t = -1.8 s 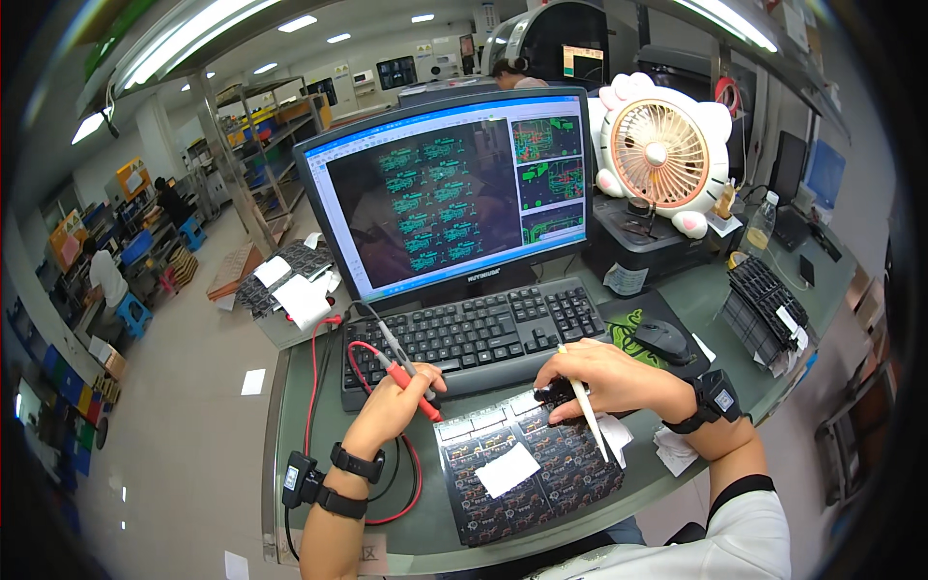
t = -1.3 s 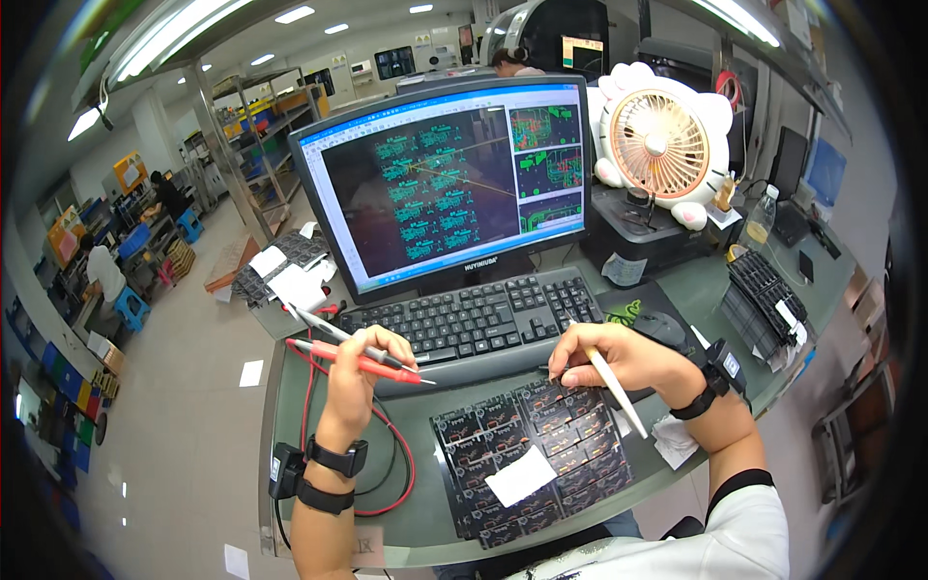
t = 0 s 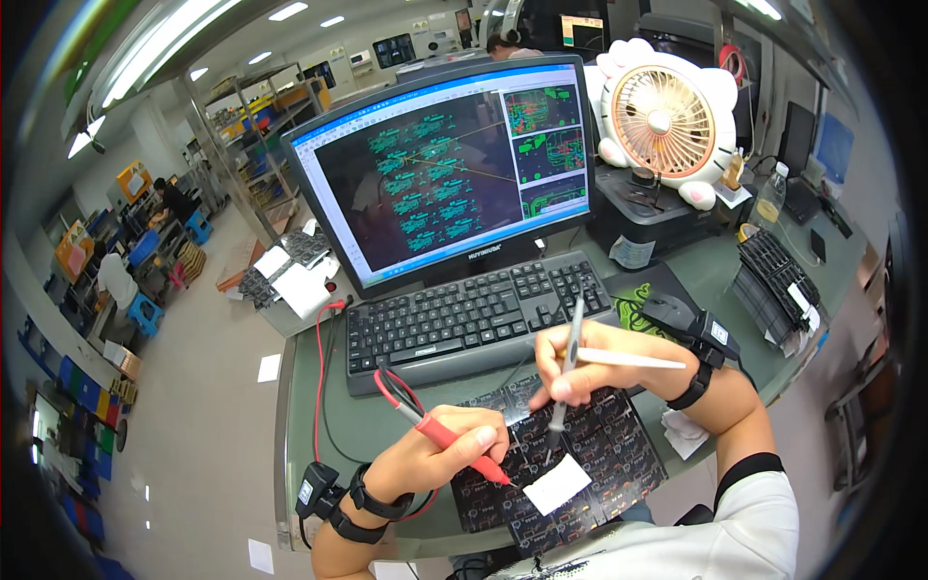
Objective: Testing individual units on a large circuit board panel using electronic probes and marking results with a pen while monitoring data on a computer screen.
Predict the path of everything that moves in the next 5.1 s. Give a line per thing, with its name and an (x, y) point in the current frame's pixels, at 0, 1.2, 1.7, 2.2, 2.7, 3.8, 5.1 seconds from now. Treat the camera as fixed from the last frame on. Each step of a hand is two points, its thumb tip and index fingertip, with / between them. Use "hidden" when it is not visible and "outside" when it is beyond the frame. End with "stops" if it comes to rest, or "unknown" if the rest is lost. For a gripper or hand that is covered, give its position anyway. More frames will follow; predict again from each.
red test probe: (461, 448) (425, 438) (427, 442) (425, 456) (428, 458) (437, 461) (401, 447)
gray test probe: (568, 370) (587, 392) (595, 399) (596, 401) (593, 411) (588, 410) (388, 406)
white pen-shaped tool: (621, 358) (632, 401) (637, 412) (636, 413) (634, 422) (630, 423) (637, 392)
black circuit board panel with white label: (563, 464) (559, 454) (560, 455) (549, 449) (545, 450) stops
left hand: (488, 431)/(489, 459) (420, 407)/(463, 439) (467, 438)/(454, 431) (468, 455)/(447, 432) (474, 462)/(448, 435) (482, 464)/(455, 440) (415, 441)/(426, 453)
right hand: (550, 396)/(557, 381) (571, 433)/(569, 415) (575, 434)/(574, 418) (574, 435)/(576, 417) (573, 448)/(575, 421) (570, 443)/(569, 423) (596, 387)/(609, 355)

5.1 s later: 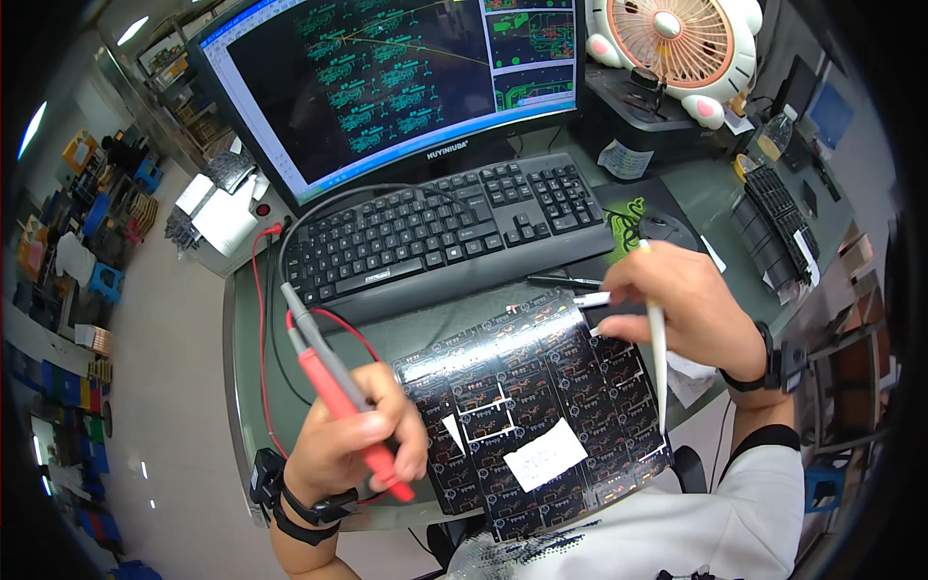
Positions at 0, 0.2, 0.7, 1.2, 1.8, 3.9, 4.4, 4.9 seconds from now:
red test probe: (354, 423) (334, 462) (392, 517) (405, 534) (402, 520) (401, 518) (401, 519) (334, 441)
gray test probe: (331, 367) (320, 422) (378, 490) (396, 521) (400, 503) (398, 501) (399, 503) (350, 395)
white pen-shaped tool: (657, 341) (672, 348) (661, 328) (651, 422) (605, 454) (597, 463) (596, 464) (596, 362)
black circuit board panel with white label: (534, 415) (532, 415) (537, 417) (517, 406) (514, 407) (512, 404) (513, 404) (533, 409)
left hand: (371, 415)/(387, 426) (344, 455)/(447, 510) (453, 521)/(504, 507) (477, 530)/(511, 503) (463, 538)/(504, 506) (463, 535)/(502, 506) (464, 536)/(502, 505) (428, 456)/(429, 489)
right hand: (604, 330)/(622, 288) (623, 349)/(632, 313) (601, 325)/(622, 298) (558, 449)/(534, 428) (530, 458)/(537, 434) (539, 454)/(542, 440) (535, 456)/(544, 440) (492, 379)/(467, 353)

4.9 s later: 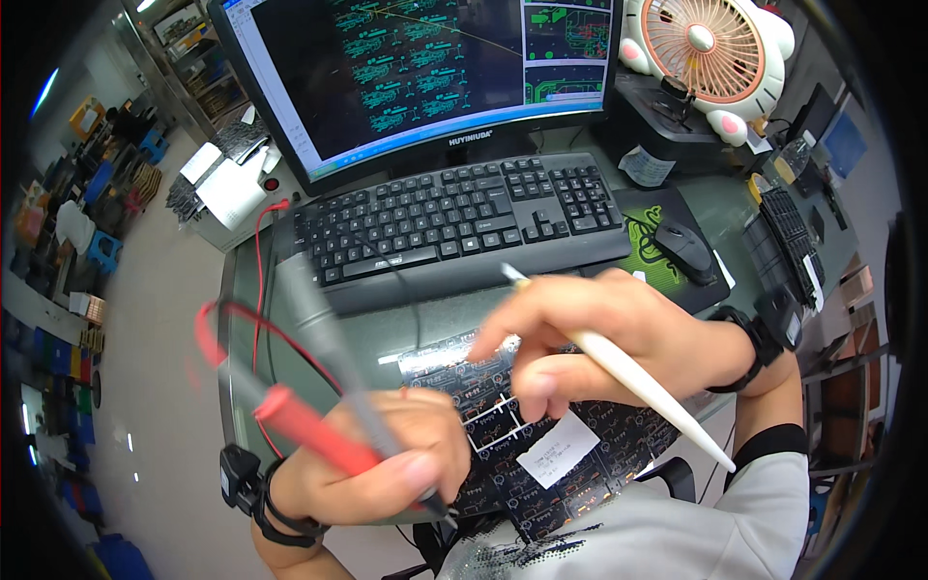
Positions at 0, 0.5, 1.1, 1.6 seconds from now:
red test probe: (336, 445) (374, 412) (402, 427) (403, 429)
gray test probe: (355, 394) (604, 324) (599, 362) (600, 364)
white pen-shaped tool: (626, 371) (653, 338) (632, 382) (629, 383)
left hand: (445, 467)/(436, 497) (437, 403)/(425, 385) (469, 426)/(445, 390) (472, 429)/(442, 395)
right hand: (518, 385)/(486, 354) (565, 361)/(574, 351) (564, 411)/(560, 382) (561, 414)/(561, 383)

